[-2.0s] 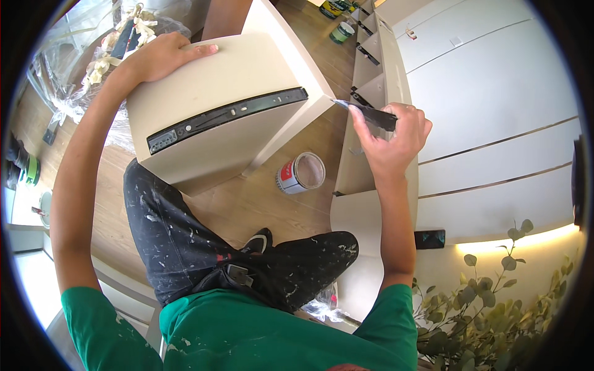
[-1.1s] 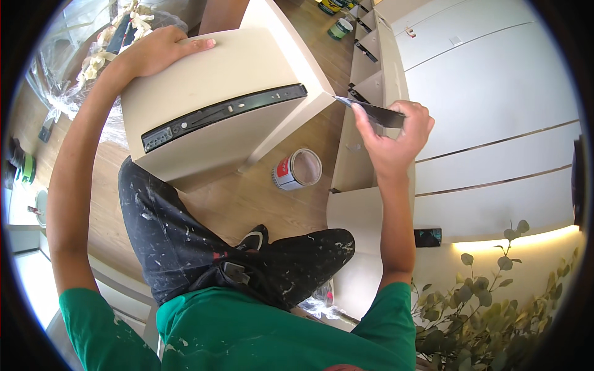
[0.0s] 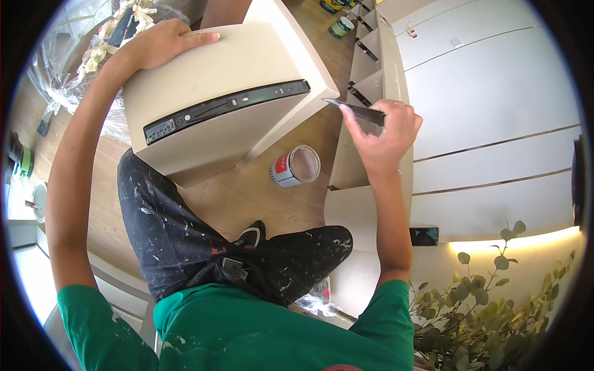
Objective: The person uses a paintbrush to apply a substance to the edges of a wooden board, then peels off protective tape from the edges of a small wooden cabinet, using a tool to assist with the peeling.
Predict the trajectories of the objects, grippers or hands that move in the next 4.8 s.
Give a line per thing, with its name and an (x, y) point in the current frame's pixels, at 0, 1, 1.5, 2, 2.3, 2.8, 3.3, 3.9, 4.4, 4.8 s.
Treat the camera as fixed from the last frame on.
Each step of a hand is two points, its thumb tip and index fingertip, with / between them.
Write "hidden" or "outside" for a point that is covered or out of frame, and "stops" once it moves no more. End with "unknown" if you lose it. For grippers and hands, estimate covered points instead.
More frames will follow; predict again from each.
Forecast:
beige wooden drawer: (229, 100) (225, 102) (225, 102) (222, 105) (221, 106) (216, 109) (219, 106) (219, 99) (221, 91) (221, 91)
dark flat putty scraper: (360, 112) (320, 131) (291, 150) (285, 147) (276, 154) (269, 151) (251, 167) (242, 175) (289, 182) (237, 101)
left hand: (218, 38)/(176, 54) (215, 36)/(180, 46) (216, 34)/(181, 46) (214, 29)/(170, 49) (221, 30)/(175, 49) (219, 33)/(177, 50) (194, 46)/(165, 56) (204, 44)/(168, 57) outside (210, 149)/(209, 140)
right hand: (345, 108)/(374, 104) (313, 130)/(335, 127) (290, 152)/(298, 148) (293, 150)/(295, 146) (282, 157)/(284, 154) (276, 159)/(278, 155) (256, 170)/(255, 166) (250, 180)/(249, 178) (305, 184)/(299, 180) (284, 117)/(274, 87)

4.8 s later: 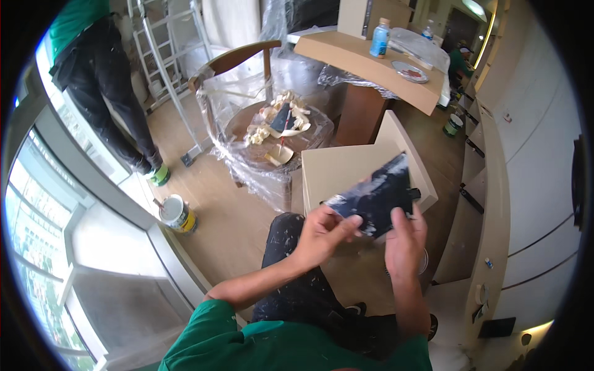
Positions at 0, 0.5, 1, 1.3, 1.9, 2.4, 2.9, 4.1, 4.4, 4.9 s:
beige wooden drawer: (357, 176) (357, 176) (357, 176) (356, 190) (372, 251) (404, 246) (388, 266) (392, 286) (394, 291) (392, 292)
dark flat putty scraper: (373, 198) (246, 142) stops
left hand: (356, 221)/(354, 217) (238, 142)/(236, 145) (263, 124)/(265, 123) (352, 153)/(330, 152) (366, 238)/(357, 229) (407, 273)/(406, 261) (423, 295)/(418, 283) (428, 275)/(438, 237) (403, 280)/(407, 245) (362, 258)/(352, 256)
right hand: (398, 209)/(394, 191) (404, 267)/(398, 260) (425, 270)/(422, 264) (405, 243)/(407, 231) (407, 291)/(409, 270) (454, 279)/(438, 267) (459, 294)/(459, 275) (460, 307)/(466, 297) (461, 311)/(466, 301) (458, 316)/(466, 304)

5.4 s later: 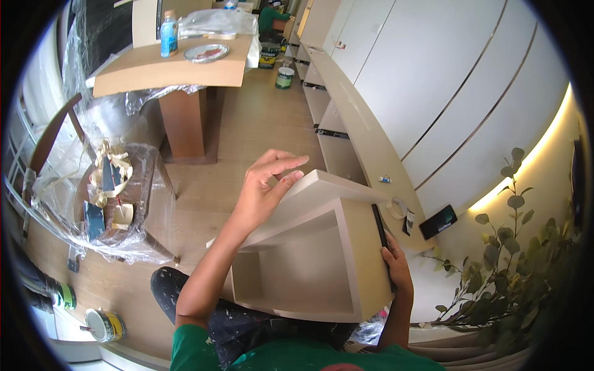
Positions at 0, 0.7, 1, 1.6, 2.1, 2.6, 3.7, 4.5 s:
left hand: (301, 176)/(307, 161) (296, 180)/(303, 172) (294, 181)/(302, 176) (294, 182)/(307, 171) (297, 183)/(305, 171) (297, 181)/(307, 172) (307, 180)/(314, 169) (307, 181)/(317, 173)

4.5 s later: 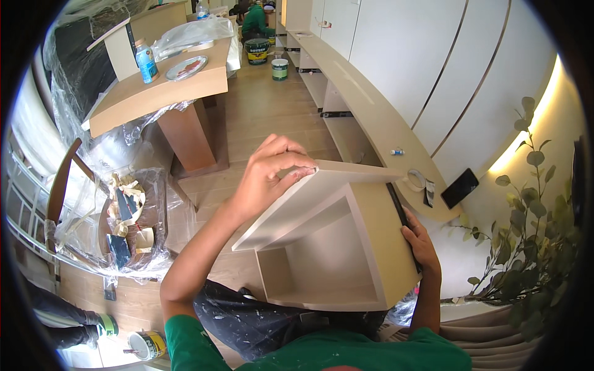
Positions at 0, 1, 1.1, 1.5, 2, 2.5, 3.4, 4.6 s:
beige wooden drawer: (329, 237) (333, 236) (332, 235) (331, 235) (330, 236) (333, 240) (327, 247) (339, 251)
strip of masking tape: hidden hidden hidden (306, 170) (311, 169) (290, 187) (229, 238) (194, 289)
left hand: (305, 173)/(313, 163) (287, 183)/(285, 168) (279, 182)/(276, 169) (298, 177)/(309, 160) (303, 176)/(308, 168) (271, 197)/(271, 191) (199, 257)/(200, 255) (140, 315)/(142, 317)
right hand: (402, 229)/(401, 209) (404, 229)/(403, 208) (404, 228)/(403, 208) (403, 227)/(402, 207) (403, 228)/(401, 209) (405, 226)/(404, 208) (408, 223)/(405, 207) (417, 214)/(413, 199)

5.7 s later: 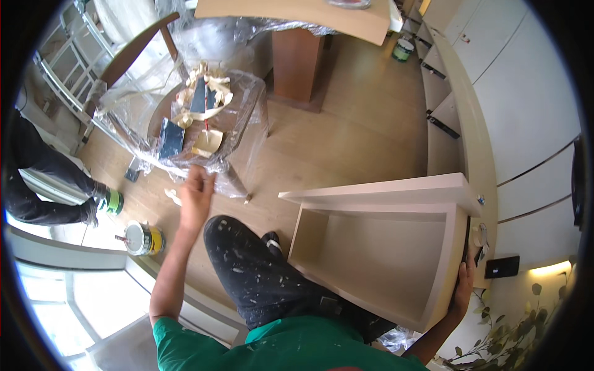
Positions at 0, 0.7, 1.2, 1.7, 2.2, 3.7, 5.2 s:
beige wooden drawer: (381, 246) (385, 244) (386, 247) (387, 247) (383, 246) (381, 252) (391, 239)
strip of masking tape: (173, 196) (268, 210) (273, 206) (273, 208) (274, 210) (272, 220) (316, 171)
left hand: (215, 178)/(210, 176) (287, 190)/(286, 187) (289, 192)/(289, 190) (288, 191)/(288, 190) (286, 190)/(286, 190) (255, 212)/(251, 213) (263, 125)/(294, 118)
right hand: (463, 263)/(467, 247) (463, 262)/(468, 244) (465, 263)/(470, 247) (466, 264)/(471, 249) (466, 261)/(469, 244) (465, 267)/(471, 251) (470, 252)/(487, 218)

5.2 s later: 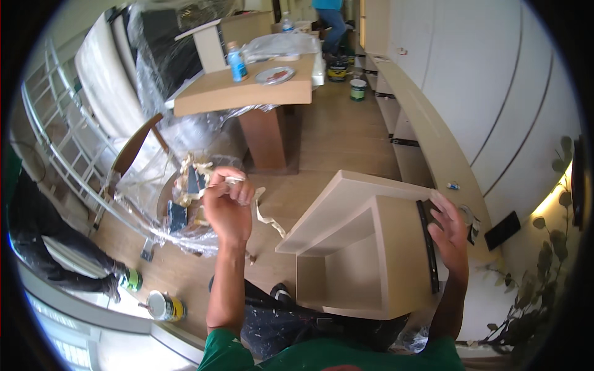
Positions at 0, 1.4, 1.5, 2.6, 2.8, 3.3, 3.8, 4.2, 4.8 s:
strip of masking tape: (258, 202) (305, 215) (302, 221) (269, 249) (285, 232) (192, 177) (181, 177) (175, 182) hidden
left hand: (223, 184)/(237, 176) (290, 238)/(313, 208) (278, 237)/(312, 215) (257, 239)/(268, 224) (262, 243)/(290, 224) (188, 177)/(190, 177) (184, 178)/(177, 180) (179, 182)/(173, 183) (195, 147)/(191, 144)
right hand: (429, 228)/(435, 194) (303, 212)/(292, 212) (302, 217)/(292, 217) (293, 268)/(279, 251) (294, 259)/(279, 246) (281, 289)/(267, 266) (292, 283)/(289, 270) (290, 286)/(294, 276) (275, 278)/(277, 266)

